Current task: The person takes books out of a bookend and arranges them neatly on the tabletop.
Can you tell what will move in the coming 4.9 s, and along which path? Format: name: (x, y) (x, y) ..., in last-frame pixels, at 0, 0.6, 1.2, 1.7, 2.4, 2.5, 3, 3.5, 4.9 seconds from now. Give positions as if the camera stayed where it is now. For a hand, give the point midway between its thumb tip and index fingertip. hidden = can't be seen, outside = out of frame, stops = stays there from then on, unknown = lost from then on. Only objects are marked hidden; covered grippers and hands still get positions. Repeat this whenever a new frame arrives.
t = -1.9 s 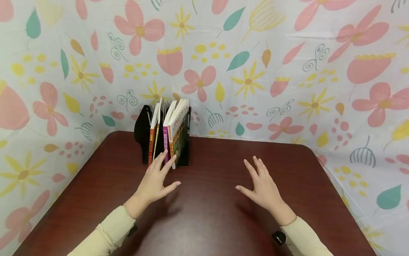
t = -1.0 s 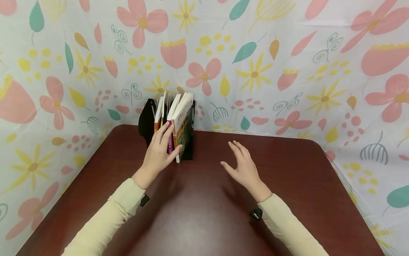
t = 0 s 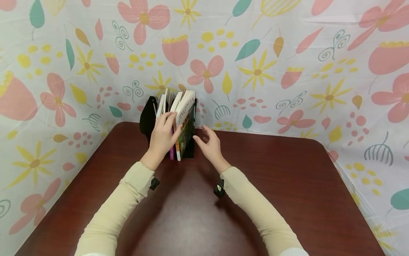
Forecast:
white and orange illustrated book: (185, 124) (185, 124) (186, 126) (185, 125) (184, 125) (183, 125) (182, 125) (181, 125) (175, 135)
left hand: (185, 119) (185, 119) (185, 120) (182, 123) (181, 123) (180, 123) (179, 125) (178, 128) (171, 135)

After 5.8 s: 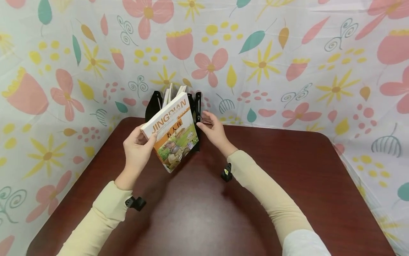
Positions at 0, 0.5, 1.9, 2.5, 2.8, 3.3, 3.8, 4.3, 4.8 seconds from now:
white and orange illustrated book: (173, 133) (167, 140) (184, 156) (200, 160) (207, 167) (214, 178) (220, 192) (225, 192) (229, 176)
left hand: (160, 129) (151, 135) (166, 136) (183, 130) (189, 149) (195, 169) (202, 182) (207, 185) (211, 172)
right hand: (207, 117) (202, 127) (213, 162) (226, 171) (232, 178) (236, 189) (244, 199) (249, 198) (253, 183)

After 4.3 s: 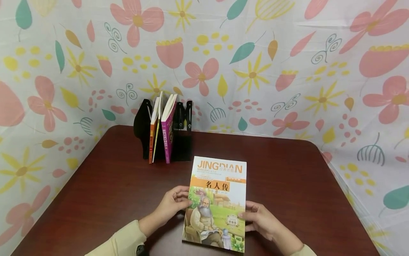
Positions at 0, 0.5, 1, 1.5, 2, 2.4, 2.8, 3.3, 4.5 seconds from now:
white and orange illustrated book: (217, 203) (221, 186) (222, 170) (226, 161) (229, 153) (236, 151) (234, 151) stops
left hand: (198, 196) (203, 182) (206, 169) (212, 159) (215, 152) (223, 150) stops
right hand: (242, 209) (246, 193) (249, 176) (248, 168) (251, 159) (259, 156) (257, 155) (257, 158) (257, 159)

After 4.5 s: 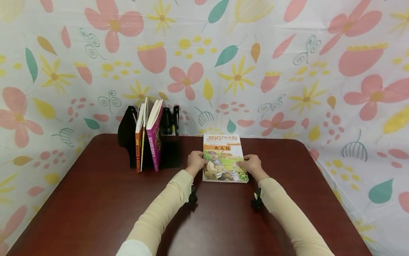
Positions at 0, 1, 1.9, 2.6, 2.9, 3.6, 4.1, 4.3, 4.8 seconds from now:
left hand: (212, 157) (210, 155) (196, 158) (175, 160) (164, 157) (162, 154) (163, 150) stops
right hand: (247, 161) (247, 152) (238, 140) (225, 131) (214, 130) (195, 128) (189, 130) (186, 130) (184, 129)

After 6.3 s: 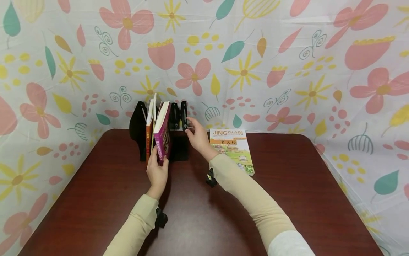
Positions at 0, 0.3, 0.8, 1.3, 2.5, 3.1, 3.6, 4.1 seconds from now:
magenta book: (162, 134) (161, 136) (158, 141) (155, 148) (158, 155) (170, 159) (182, 159) (194, 157)
left hand: (168, 151) (166, 154) (160, 159) (154, 163) (150, 172) (161, 175) (171, 171) (181, 165)
right hand: (193, 123) (193, 123) (193, 124) (193, 123) (188, 140) (192, 151) (203, 151) (217, 151)

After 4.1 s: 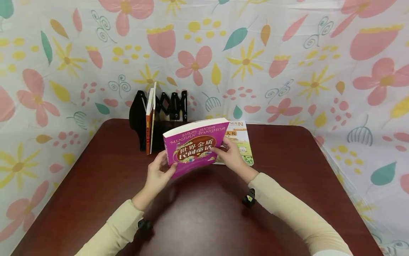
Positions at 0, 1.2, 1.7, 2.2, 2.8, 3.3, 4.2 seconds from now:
magenta book: (195, 149) (226, 152) (235, 155) (243, 156) (245, 156) (247, 155) (258, 156)
left hand: (182, 156) (212, 156) (220, 158) (228, 158) (228, 154) (230, 151) (240, 154)
right hand: (218, 142) (255, 153) (264, 159) (274, 163) (275, 163) (277, 163) (288, 161)

